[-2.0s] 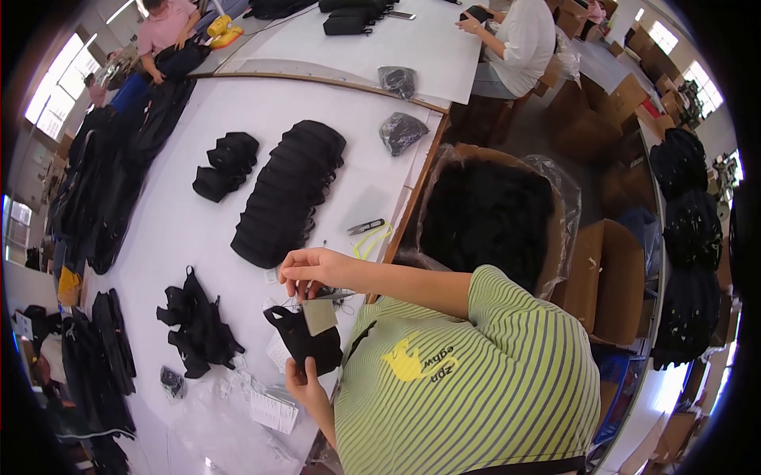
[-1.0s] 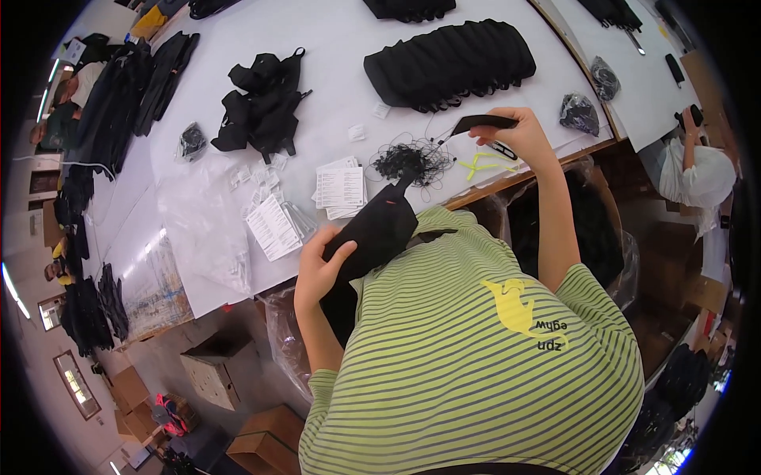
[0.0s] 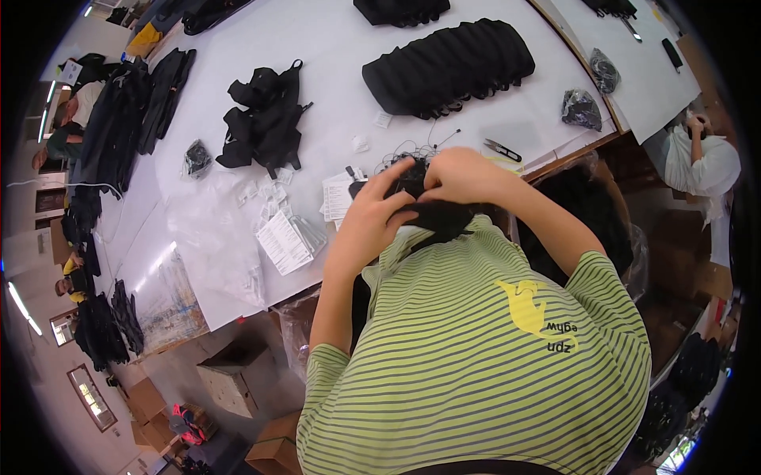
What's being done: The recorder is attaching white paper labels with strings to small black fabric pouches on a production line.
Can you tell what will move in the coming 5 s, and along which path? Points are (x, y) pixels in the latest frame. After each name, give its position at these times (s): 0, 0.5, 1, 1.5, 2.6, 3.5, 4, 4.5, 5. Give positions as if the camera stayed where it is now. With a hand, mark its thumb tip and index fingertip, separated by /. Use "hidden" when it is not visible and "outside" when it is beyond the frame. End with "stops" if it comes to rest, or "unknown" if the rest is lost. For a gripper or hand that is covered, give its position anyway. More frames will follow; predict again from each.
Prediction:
black fabric zip pouch: (426, 207) (435, 182) (411, 155) (358, 159) (334, 163) (340, 156) (320, 159) (311, 173) (306, 177)
small white desiccant packet: (360, 144) (373, 134) (388, 123) hidden hidden hidden hidden hidden hidden
left hand: (416, 216)/(411, 202) (358, 142)/(353, 130) (376, 129)/(373, 126) (344, 165)/(346, 146) (324, 161)/(326, 148) (332, 148)/(344, 138) (310, 155)/(323, 145) (301, 168)/(306, 147) (277, 176)/(290, 156)
right hand: (427, 198)/(437, 190) (457, 203)/(468, 189) (444, 180)/(444, 167) (400, 184)/(401, 168) (388, 156)/(390, 138) (369, 155)/(379, 149) (372, 204)/(381, 194) (364, 213)/(374, 204) (379, 190)/(376, 173)

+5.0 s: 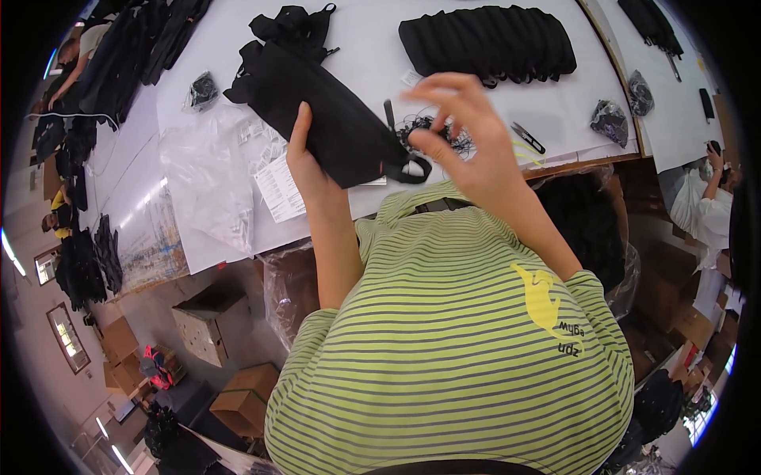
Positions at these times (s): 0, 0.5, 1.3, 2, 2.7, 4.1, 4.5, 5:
black fabric zip pouch: (326, 119) (389, 112) (603, 58) (586, 63) (561, 42) (552, 43) stops
black and white paper tags: hidden hidden hidden hidden hidden (349, 156) (405, 131) (454, 125)
black tag string: (477, 113) (477, 113) (477, 113) hidden hidden (505, 95) (518, 99) (492, 99)
left hand: (294, 113)/(312, 94) (342, 127)/(332, 111) (364, 165)/(337, 152) (565, 75)/(571, 71) (546, 58)/(549, 49) (354, 162)/(341, 162) (417, 128)/(395, 124) (461, 122)/(454, 119)
right hand: (416, 146)/(416, 127) (434, 133)/(436, 112) (609, 83)/(602, 84) (592, 86)/(588, 90) (572, 67)/(567, 66) (511, 106)/(514, 101) (480, 109)/(482, 104) (477, 115)/(480, 115)

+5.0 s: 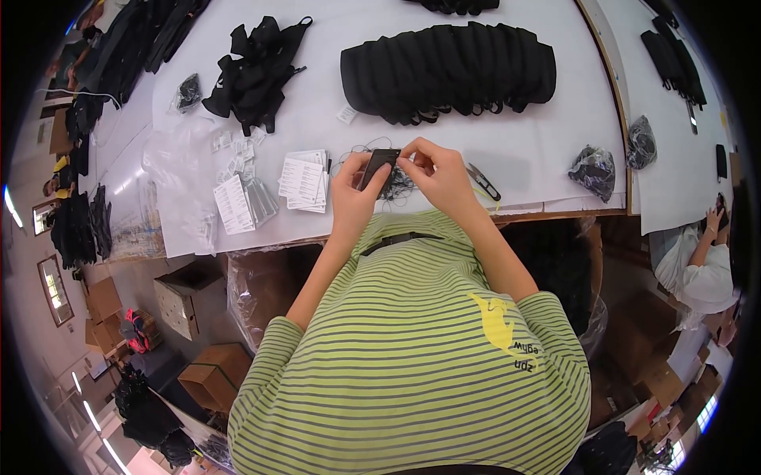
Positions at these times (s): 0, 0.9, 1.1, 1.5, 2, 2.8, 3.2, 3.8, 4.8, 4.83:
black fabric zip pouch: hidden hidden hidden (260, 62) (299, 49) (392, 172) (390, 197) (395, 222) (371, 192) (373, 193)
black and white paper tags: (379, 170) (377, 167) (389, 147) (418, 115) (405, 116) (405, 173) (405, 210) (365, 232) (384, 208) (387, 206)
black tag string: (402, 156) (403, 181) (406, 160) (431, 129) (416, 143) (402, 152) (392, 158) (379, 175) (383, 168) (386, 168)
left hand: (386, 168)/(381, 163) (371, 142)/(372, 145) (306, 85)/(303, 85) (259, 61)/(254, 63) (265, 56)/(273, 46) (382, 166)/(380, 161) (364, 165)/(368, 165) (359, 165)/(361, 160) (363, 172)/(364, 168) (367, 173)/(367, 169)
right hand: (403, 163)/(408, 161) (394, 161)/(396, 166) (404, 143)/(404, 147) (427, 121)/(428, 124) (411, 127)/(412, 131) (406, 175)/(408, 166) (419, 172)/(418, 157) (394, 204)/(394, 197) (392, 188)/(392, 182) (398, 184)/(397, 178)

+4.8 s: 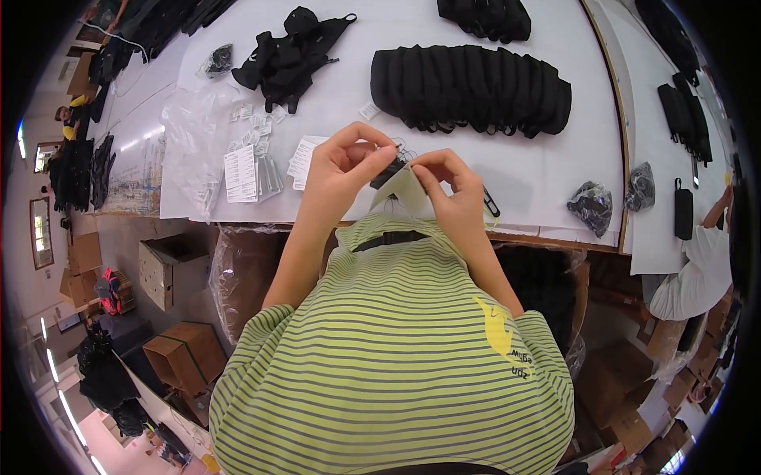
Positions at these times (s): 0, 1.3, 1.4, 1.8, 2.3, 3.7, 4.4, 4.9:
black fabric zip pouch: (389, 173) (430, 165) (431, 165) (429, 167) (415, 191) (450, 220) (457, 194) (435, 233)
black and white paper tags: (400, 189) (436, 202) (435, 202) (439, 195) (440, 230) (510, 228) hidden hidden
black tag string: (403, 157) (422, 168) (423, 168) (422, 169) (455, 178) (531, 190) hidden hidden
left hand: (389, 149)/(389, 148) (422, 173)/(419, 171) (422, 172)/(419, 170) (421, 175)/(416, 173) (431, 173)/(433, 155) (420, 226)/(422, 209) (418, 209)/(428, 198) (412, 251)/(427, 246)
right hand: (412, 172)/(412, 167) (436, 167)/(448, 147) (439, 165)/(450, 146) (435, 168)/(446, 147) (461, 162)/(470, 138) (560, 176)/(566, 167) (494, 165)/(492, 158) (439, 219)/(447, 218)

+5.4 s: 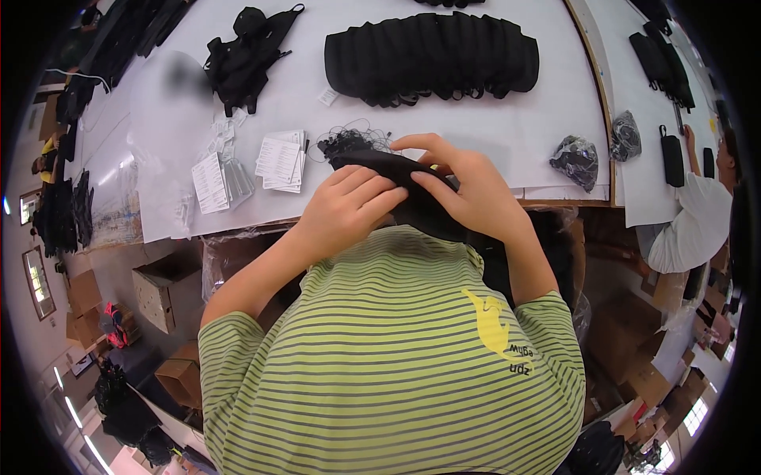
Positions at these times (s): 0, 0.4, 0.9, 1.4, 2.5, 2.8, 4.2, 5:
black fabric zip pouch: (410, 192) (390, 213) (384, 211) (363, 205) (397, 209) (395, 209) (393, 207) (398, 212)
black and white paper tags: hidden hidden hidden (429, 205) (432, 127) (403, 136) (459, 91) hidden
left hand: (385, 213)/(400, 192) (369, 237)/(387, 223) (366, 243)/(385, 227) (347, 225)/(349, 194) (381, 240)/(382, 220) (381, 238)/(381, 221) (370, 228)/(369, 209) (378, 223)/(378, 202)
right hand: (422, 175)/(403, 145) (407, 200)/(381, 171) (395, 191)/(369, 167) (424, 218)/(416, 195) (445, 119)/(425, 133) (417, 127)/(405, 146) (455, 101)/(460, 119) (434, 179)/(414, 166)

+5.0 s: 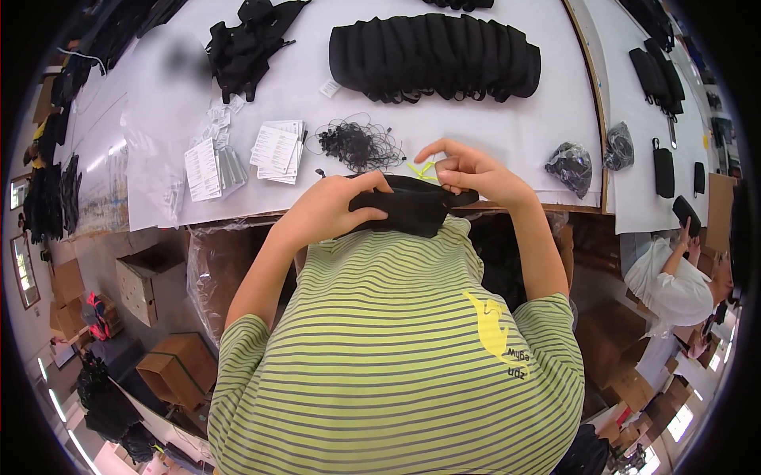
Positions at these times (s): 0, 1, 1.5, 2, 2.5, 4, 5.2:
black fabric zip pouch: (402, 207) (398, 168) (382, 127) (357, 112) (383, 141) (358, 128) (374, 153)
left hand: (381, 217)/(382, 195) (322, 92)/(316, 86) (340, 119)/(309, 80) (354, 107)/(353, 97) (377, 136)/(379, 121) (356, 88)/(367, 94) (369, 124)/(376, 114)
right hand: (440, 175)/(420, 162) (438, 194)/(440, 188) (434, 155)/(431, 147) (429, 150)/(424, 137) (435, 143)/(422, 126) (383, 167)/(393, 157) (436, 92)/(445, 87)

